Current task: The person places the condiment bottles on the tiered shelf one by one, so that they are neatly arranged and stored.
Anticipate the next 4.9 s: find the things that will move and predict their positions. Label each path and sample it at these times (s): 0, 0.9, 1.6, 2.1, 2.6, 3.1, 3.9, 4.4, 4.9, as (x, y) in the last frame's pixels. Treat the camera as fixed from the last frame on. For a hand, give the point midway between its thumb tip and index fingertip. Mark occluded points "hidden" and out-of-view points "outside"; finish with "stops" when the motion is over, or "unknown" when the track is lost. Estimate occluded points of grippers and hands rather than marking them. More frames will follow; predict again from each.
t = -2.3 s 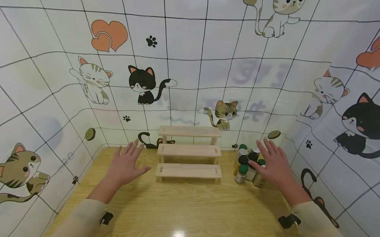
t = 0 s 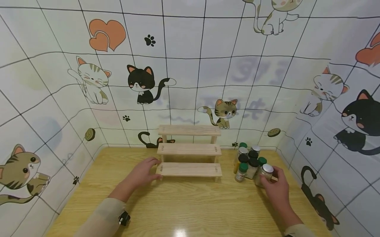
silver-lidded glass jar of tan spice: (264, 176) (254, 155) (220, 131) (195, 122) (178, 120) (171, 120) stops
right hand: (268, 171) (257, 151) (222, 128) (197, 117) (178, 114) (171, 114) (177, 120) (198, 137) (231, 154)

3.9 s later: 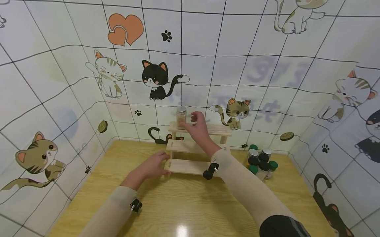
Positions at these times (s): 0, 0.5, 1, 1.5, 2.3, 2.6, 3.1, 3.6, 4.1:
green-capped spice bottle with white label: (253, 170) (253, 170) (253, 170) (253, 170) (251, 173) (251, 174) (248, 172) (245, 163) (238, 147)
right hand: (188, 118) (209, 136) (241, 156) (256, 167) (254, 169) (254, 171) (251, 169) (247, 159) (239, 143)

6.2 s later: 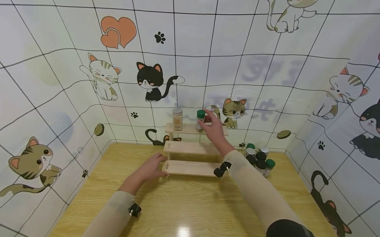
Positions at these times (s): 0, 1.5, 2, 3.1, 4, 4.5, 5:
black-lidded jar of white seasoning: hidden hidden (258, 172) (258, 172) (258, 171) (260, 169) (260, 164)
right hand: (202, 115) (228, 135) (253, 150) (262, 163) (261, 166) (264, 163) (262, 158)

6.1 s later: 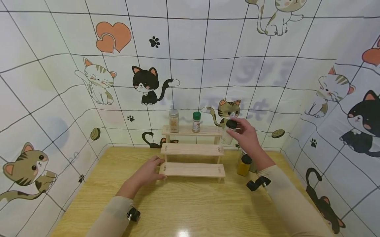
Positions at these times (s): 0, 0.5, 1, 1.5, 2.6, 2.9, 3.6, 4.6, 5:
black-lidded jar of white seasoning: (229, 132) (218, 123) (214, 122) stops
right hand: (232, 125) (220, 116) (216, 115) (216, 115) (239, 133) (247, 139) (268, 155) (266, 161) (271, 159)

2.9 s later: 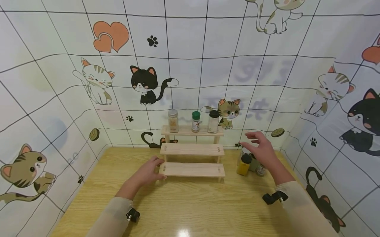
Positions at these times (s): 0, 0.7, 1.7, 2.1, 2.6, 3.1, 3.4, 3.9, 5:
green-capped spice bottle with white label: (264, 166) (264, 166) (263, 166) (267, 164) (269, 155) (249, 144) (231, 141) (208, 140) (176, 139)
right hand: (246, 139) (267, 154) (266, 161) (270, 158) (271, 149) (251, 138) (232, 136) (209, 134) (174, 135)

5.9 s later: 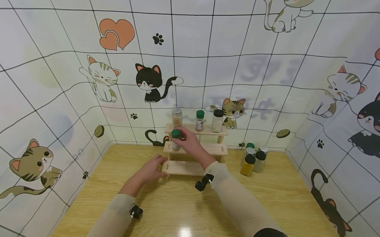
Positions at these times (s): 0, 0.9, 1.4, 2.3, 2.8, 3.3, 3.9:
black-lidded jar of yellow spice: (248, 165) (248, 165) (248, 165) (248, 166) (246, 168) (246, 163) (233, 146)
right hand: (175, 134) (206, 149) (243, 156) (250, 163) (249, 165) (248, 160) (235, 143)

